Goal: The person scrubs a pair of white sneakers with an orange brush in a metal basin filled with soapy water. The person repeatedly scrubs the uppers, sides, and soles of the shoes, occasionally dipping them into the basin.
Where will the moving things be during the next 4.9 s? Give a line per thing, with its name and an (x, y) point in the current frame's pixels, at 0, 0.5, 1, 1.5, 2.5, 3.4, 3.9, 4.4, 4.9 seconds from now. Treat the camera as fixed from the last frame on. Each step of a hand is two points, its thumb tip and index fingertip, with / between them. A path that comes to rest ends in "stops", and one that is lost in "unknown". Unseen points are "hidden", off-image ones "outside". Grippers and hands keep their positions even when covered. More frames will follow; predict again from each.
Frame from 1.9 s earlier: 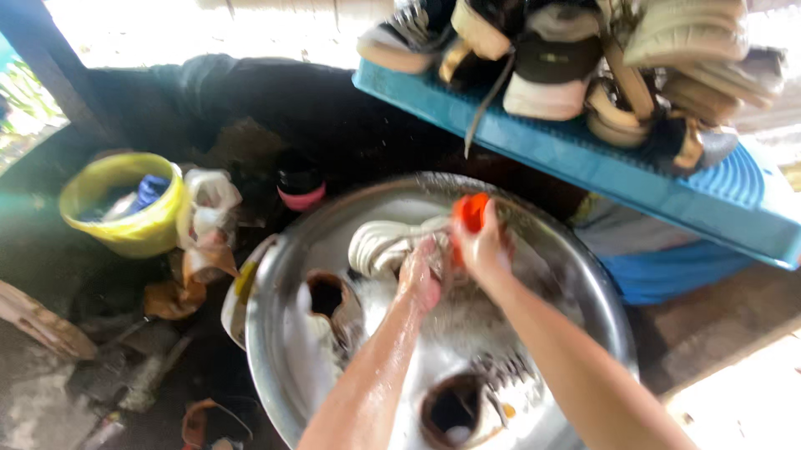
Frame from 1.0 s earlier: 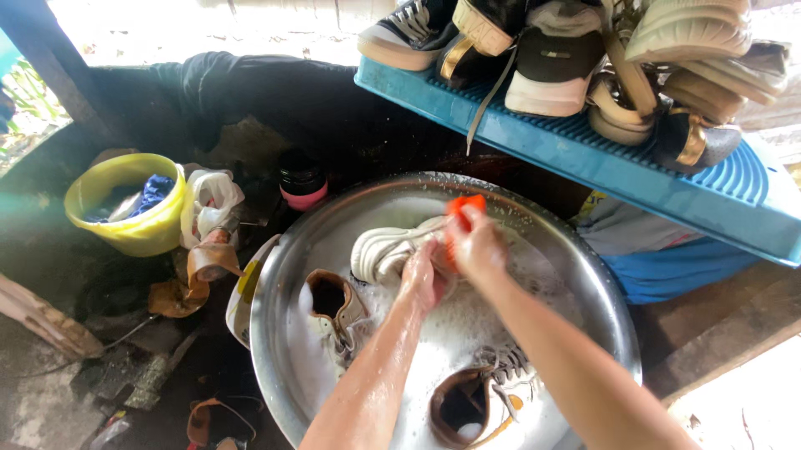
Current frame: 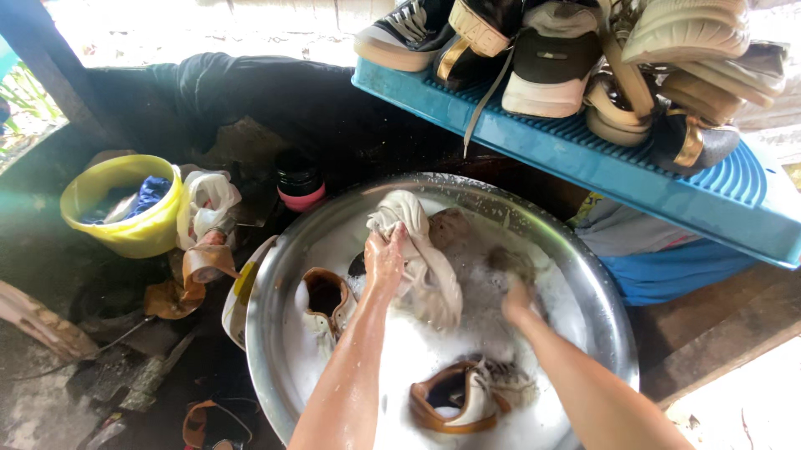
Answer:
white strapped sneaker: (419, 256) (442, 302) (434, 296) (436, 306) (433, 295) (447, 311) (436, 312) (433, 314) (420, 320)
orange scrub brush: (449, 207) (429, 195) (440, 205) (433, 205) (468, 213) (453, 204) (447, 195) (456, 208) (426, 229)
left hand: (403, 224)/(398, 237) (413, 230)/(434, 239) (416, 235)/(434, 244) (407, 238)/(424, 249) (424, 238)/(432, 257) (436, 245)/(448, 249) (425, 231)/(442, 232) (423, 233)/(440, 236) (405, 229)/(428, 231)
right hand: (500, 275)/(517, 262) (407, 214)/(413, 191) (429, 226)/(432, 213) (422, 225)/(422, 205) (465, 208)/(478, 193) (432, 220)/(441, 204) (431, 209)/(442, 192) (434, 226)/(445, 210) (412, 245)/(420, 222)

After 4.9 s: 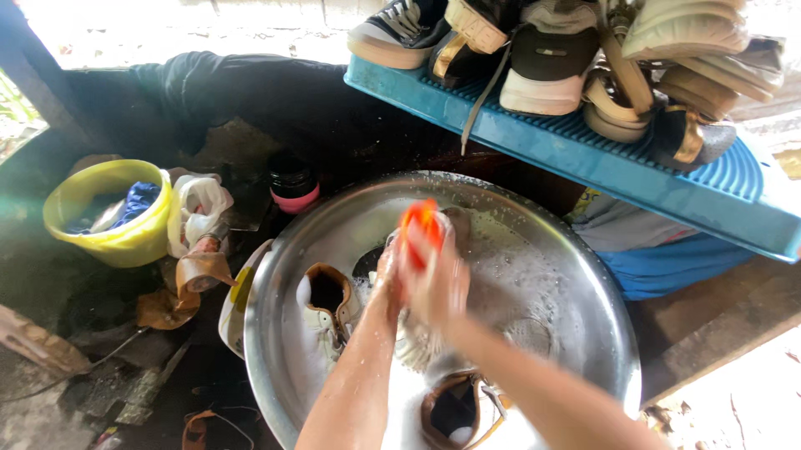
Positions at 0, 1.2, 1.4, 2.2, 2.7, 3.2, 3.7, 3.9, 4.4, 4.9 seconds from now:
white strapped sneaker: (417, 323) (419, 248) (414, 234) (399, 219) (399, 224) (425, 260) (407, 234) (429, 262) (418, 245) (404, 228)
orange scrub brush: (421, 233) (462, 228) (433, 200) (424, 253) (416, 249) (434, 225) (451, 204) (489, 189) (483, 236) (443, 237)
left hand: (399, 232)/(421, 233) (391, 217)/(416, 207) (413, 223)/(437, 214) (410, 216)/(430, 209) (411, 220)/(433, 220) (395, 224)/(418, 212) (407, 226)/(429, 218) (402, 224)/(425, 212) (387, 223)/(411, 211) (410, 218)/(424, 217)
right hand: (407, 249)/(414, 226) (453, 243)/(476, 208) (418, 214)/(456, 173) (424, 246)/(459, 216) (404, 247)/(443, 219) (488, 277)/(519, 275) (428, 230)/(446, 203) (465, 187)/(470, 185) (462, 230)/(469, 233) (439, 230)/(457, 217)

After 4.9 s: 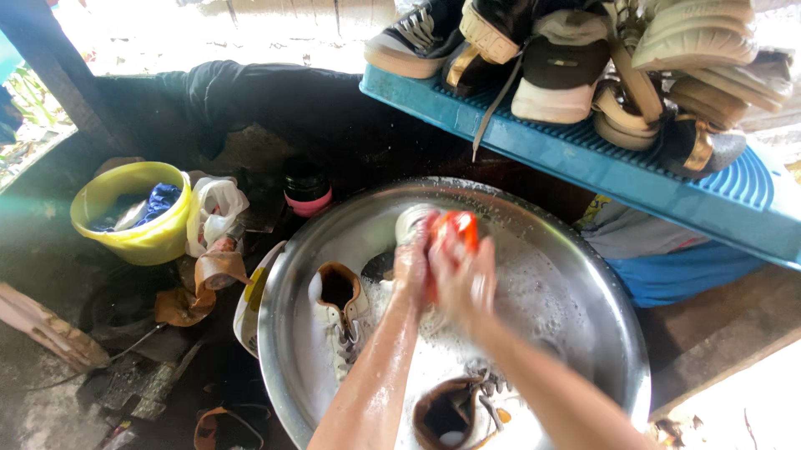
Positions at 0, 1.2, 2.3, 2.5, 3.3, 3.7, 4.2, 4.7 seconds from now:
white strapped sneaker: (414, 231) (418, 243) (438, 321) (448, 323) (451, 303) (446, 238) (438, 276) (409, 239)
orange scrub brush: (453, 240) (444, 266) (463, 244) (471, 230) (502, 219) (507, 258) (496, 275) (488, 260)
left hand: (421, 221)/(435, 220) (428, 231)/(443, 226) (441, 243)/(447, 239) (441, 241)/(460, 241) (450, 225)/(478, 240) (487, 214)/(480, 253) (468, 280)/(448, 255) (419, 247)/(389, 206)
right hand: (449, 234)/(467, 221) (436, 256)/(449, 244) (444, 245)/(459, 226) (454, 235)/(453, 247) (500, 204)/(494, 206) (510, 240)/(498, 240) (500, 262)/(504, 253) (500, 297)/(510, 291)

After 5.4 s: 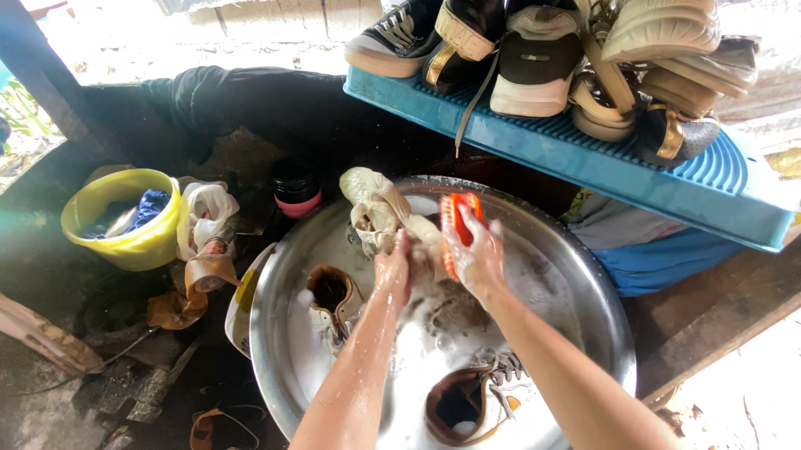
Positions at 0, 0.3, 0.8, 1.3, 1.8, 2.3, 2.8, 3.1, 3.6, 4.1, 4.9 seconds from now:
white strapped sneaker: (392, 222) (394, 230) (401, 263) (399, 251) (388, 260) (385, 272) (426, 241) (419, 235) (417, 232) (426, 241) (395, 269)
orange scrub brush: (459, 228) (479, 215) (477, 202) (470, 203) (449, 188) (452, 216) (452, 249) (481, 274) (459, 242) (440, 249) (450, 215)
left hand: (407, 234)/(411, 238) (430, 238)/(432, 265) (452, 231)/(474, 226) (438, 211)/(455, 207) (418, 193)/(467, 200) (399, 198)/(463, 210) (387, 204)/(460, 217) (383, 208)/(423, 212) (386, 210)/(422, 211) (388, 210)/(449, 214) (408, 212)/(461, 226)
right hand: (442, 225)/(462, 201) (470, 218)/(487, 197) (464, 209)/(480, 188) (452, 213)/(466, 193) (443, 205)/(443, 186) (445, 242)/(448, 218) (455, 249)/(458, 230) (478, 255)/(494, 241) (460, 255)/(486, 215) (436, 275)/(436, 252) (442, 229)/(446, 207)

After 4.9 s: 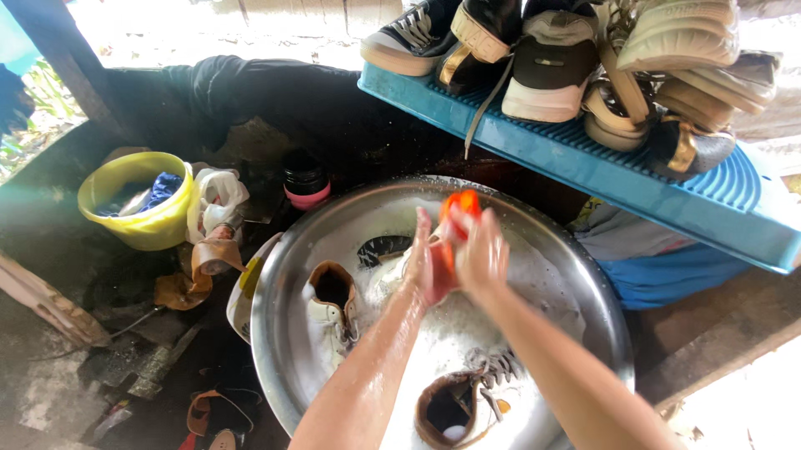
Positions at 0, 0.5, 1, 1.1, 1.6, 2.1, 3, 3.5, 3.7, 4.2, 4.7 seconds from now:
white strapped sneaker: (400, 269) (397, 265) (424, 233) (425, 237) (462, 262) (412, 215) (401, 237) (402, 223) (405, 216) (389, 194) (398, 189)
orange scrub brush: (458, 219) (454, 233) (481, 288) (485, 296) (494, 169) (484, 272) (467, 256) (458, 247) (473, 211) (464, 220) (466, 218)
left hand: (416, 213)/(468, 230) (404, 210)/(452, 221) (360, 208)/(422, 215) (364, 211)/(426, 220) (437, 218)/(485, 243) (441, 220)/(437, 214) (412, 236)/(413, 247) (426, 238)/(424, 237) (423, 235)/(417, 240) (423, 229)/(396, 226) (421, 226)/(396, 221)
right hand: (449, 232)/(455, 211) (467, 229)/(454, 226) (493, 288)/(515, 272) (487, 275)/(505, 261) (473, 175)/(476, 183) (458, 236)/(457, 247) (507, 305)/(507, 281) (442, 274)/(447, 253) (450, 224)/(460, 215) (466, 228)/(450, 238) (459, 252)/(456, 242)

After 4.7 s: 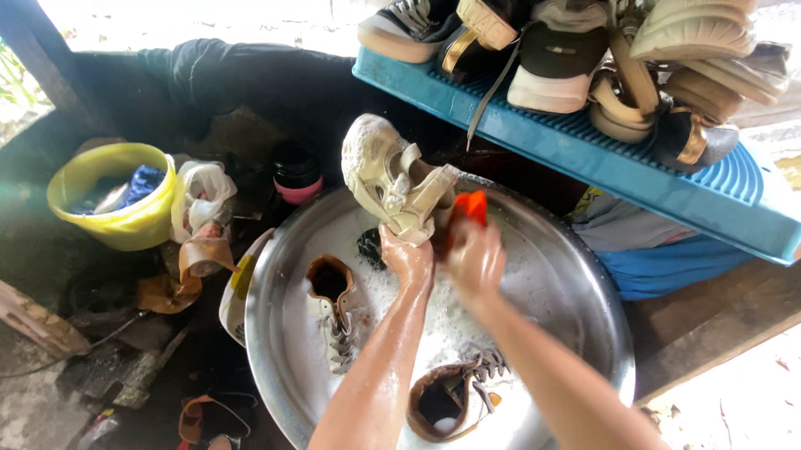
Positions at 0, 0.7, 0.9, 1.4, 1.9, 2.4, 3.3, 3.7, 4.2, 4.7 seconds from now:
white strapped sneaker: (396, 181) (388, 188) (399, 179) (376, 191) (397, 180) (384, 201) (426, 242) (429, 232) (398, 227) (406, 233)
orange scrub brush: (468, 211) (457, 245) (504, 217) (477, 251) (466, 225) (439, 260) (464, 179) (496, 173) (516, 274) (436, 208)
left hand: (421, 220)/(394, 214) (414, 218)/(395, 216) (423, 217)/(407, 214) (408, 216)/(383, 214) (419, 221)/(401, 223) (392, 209)/(397, 212) (418, 230)/(437, 236) (411, 230)/(431, 240) (408, 260)/(399, 238) (412, 248)/(390, 214)
right hand: (461, 247)/(457, 236) (455, 261)/(439, 256) (496, 204)/(499, 210) (464, 253)/(463, 251) (454, 242)/(453, 239) (437, 243)/(437, 225) (450, 202)/(457, 182) (470, 172)/(480, 155) (496, 270)/(525, 247) (437, 210)/(454, 170)

